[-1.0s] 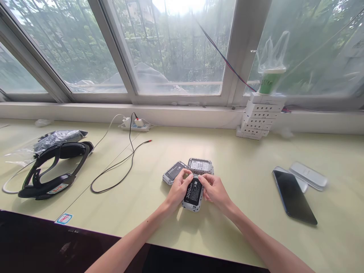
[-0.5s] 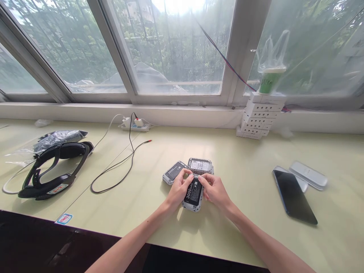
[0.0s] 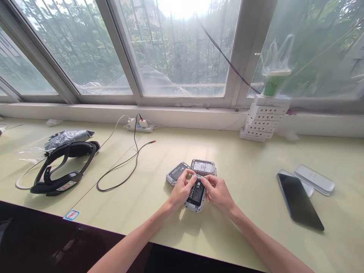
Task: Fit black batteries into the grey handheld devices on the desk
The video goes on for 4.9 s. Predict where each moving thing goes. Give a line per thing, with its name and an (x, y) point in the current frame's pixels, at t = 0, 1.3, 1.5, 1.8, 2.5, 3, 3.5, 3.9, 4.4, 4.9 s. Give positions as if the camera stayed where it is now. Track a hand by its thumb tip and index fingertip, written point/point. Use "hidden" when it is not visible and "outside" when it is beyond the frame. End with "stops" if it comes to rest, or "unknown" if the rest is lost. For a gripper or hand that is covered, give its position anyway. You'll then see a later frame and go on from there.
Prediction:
grey handheld device with black battery fitted: (196, 193) (179, 173) (179, 173) (180, 172) (179, 165) (166, 167) stops
grey handheld device: (203, 167) (203, 167) (202, 168) (202, 168) (203, 168) (202, 166) (186, 161) (187, 164) stops
left hand: (197, 176)/(195, 176) (179, 179)/(183, 164) (181, 179)/(184, 167) (180, 178)/(184, 164) (185, 166)/(184, 158) (202, 168)/(196, 157) (179, 154)/(188, 151) (178, 155)/(194, 157) (179, 156)/(195, 158) (178, 155)/(192, 157)
right hand: (201, 178)/(201, 186) (212, 172)/(210, 173) (210, 174)/(207, 173) (211, 174)/(208, 174) (213, 175)/(209, 175) (212, 173)/(210, 172) (202, 183)/(199, 182) (201, 189)/(195, 183) (202, 188)/(196, 184) (205, 179)/(204, 184)

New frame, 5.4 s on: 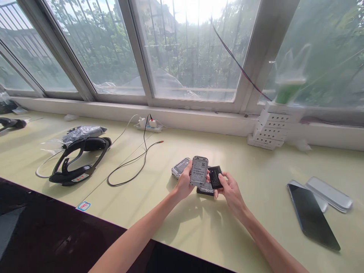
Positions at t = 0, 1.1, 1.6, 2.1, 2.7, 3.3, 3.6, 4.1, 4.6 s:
grey handheld device: (199, 171) (202, 175) (205, 185) (207, 186) (207, 185) (207, 177) stops
left hand: (193, 160)/(206, 165) (198, 163)/(207, 167) (205, 168)/(214, 177) (216, 182)/(218, 182) (214, 184)/(215, 183) (211, 178)/(206, 170) (207, 173)/(201, 164) (206, 172)/(205, 164) (205, 171)/(205, 164)
right hand: (219, 174)/(218, 179) (216, 177)/(217, 172) (214, 179)/(219, 172) (216, 178)/(222, 172) (217, 178)/(221, 174) (217, 177)/(218, 171) (215, 179)/(216, 171) (213, 184)/(214, 166) (213, 185)/(211, 166)

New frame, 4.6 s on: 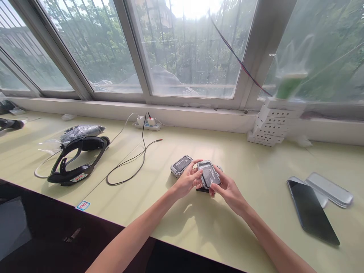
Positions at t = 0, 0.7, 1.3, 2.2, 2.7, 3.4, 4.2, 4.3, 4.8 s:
grey handheld device: (208, 174) (208, 173) (209, 176) (210, 176) (210, 176) (208, 173) (205, 189) stops
black 3000mAh battery: (210, 177) (214, 174) (214, 176) (213, 176) (212, 176) (209, 173) (206, 187) stops
left hand: (204, 169)/(204, 162) (211, 180)/(206, 163) (214, 183)/(206, 169) (214, 184)/(207, 170) (214, 184)/(207, 170) (213, 178)/(203, 169) (209, 170)/(206, 178) stops
right hand: (212, 182)/(210, 164) (224, 169)/(216, 166) (225, 169)/(217, 166) (223, 170)/(217, 166) (223, 171)/(217, 166) (221, 169)/(214, 175) (213, 173)/(210, 180) (213, 173)/(211, 182) (212, 173)/(211, 183)

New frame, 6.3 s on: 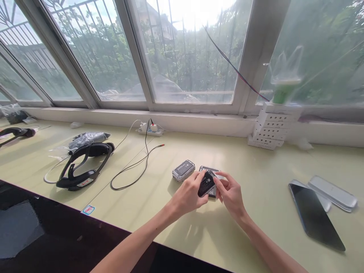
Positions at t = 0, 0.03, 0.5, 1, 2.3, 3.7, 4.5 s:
grey handheld device: (205, 184) (205, 183) (187, 167) (188, 167) (184, 166) stops
black 3000mAh battery: (205, 184) (205, 183) (186, 167) stops
grey handheld device: (210, 171) (210, 171) (209, 173) (209, 173) (205, 168) (197, 169) (198, 169)
left hand: (206, 195)/(209, 171) (205, 193)/(208, 170) (186, 175)/(191, 161) (189, 173)/(191, 164) (201, 164)/(203, 164) (190, 158)/(204, 163) (191, 159)/(203, 161)
right hand: (216, 178)/(215, 176) (216, 178)/(215, 176) (217, 178)/(215, 175) (213, 180)/(211, 170) (209, 182)/(213, 171) (209, 196)/(205, 185) (209, 195)/(205, 182)

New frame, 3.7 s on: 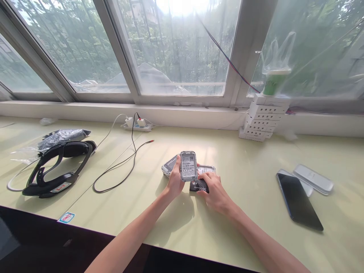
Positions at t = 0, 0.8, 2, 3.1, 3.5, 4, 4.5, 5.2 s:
grey handheld device: (188, 166) (189, 166) (189, 167) (198, 175) (199, 182) (200, 183) (200, 184) (202, 173)
black 3000mAh battery: (198, 185) (199, 184) (209, 176) (214, 172) (210, 173) (209, 174) (209, 174) (216, 174)
left hand: (180, 155)/(195, 159) (182, 155)/(194, 157) (183, 156)/(196, 157) (195, 164)/(203, 167) (200, 167)/(207, 175) (209, 180)/(211, 179) (209, 181)/(211, 180) (208, 177)/(204, 169)
right hand: (201, 191)/(197, 181) (201, 191)/(196, 178) (207, 174)/(209, 177) (213, 168)/(217, 162) (209, 173)/(213, 162) (209, 174)/(213, 163) (210, 173)/(213, 165) (213, 169)/(216, 162)

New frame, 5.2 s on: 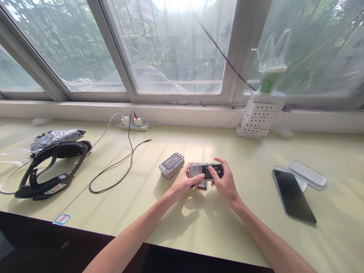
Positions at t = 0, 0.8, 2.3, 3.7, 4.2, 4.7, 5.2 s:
black 3000mAh battery: (213, 171) (211, 172) (209, 172) (206, 171) (204, 172) stops
right hand: (211, 167)/(213, 160) (210, 168)/(210, 163) (218, 163)/(208, 164) (216, 164)/(207, 164) (214, 166)/(207, 165) stops

